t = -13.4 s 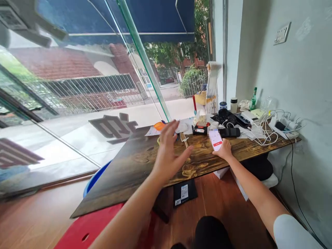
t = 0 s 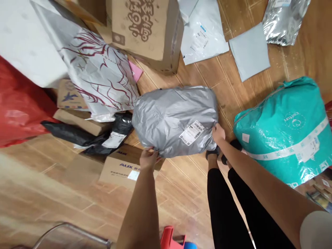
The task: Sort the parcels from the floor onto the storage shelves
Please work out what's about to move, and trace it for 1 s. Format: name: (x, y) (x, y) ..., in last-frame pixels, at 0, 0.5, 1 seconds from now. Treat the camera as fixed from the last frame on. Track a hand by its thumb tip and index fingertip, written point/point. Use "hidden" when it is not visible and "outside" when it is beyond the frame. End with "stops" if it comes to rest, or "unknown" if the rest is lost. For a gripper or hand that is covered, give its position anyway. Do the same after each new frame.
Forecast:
large gray plastic mailer bag: (175, 121) (187, 111) (190, 108)
right hand: (214, 127)/(212, 129) (225, 108)/(223, 109) (227, 102)/(225, 104)

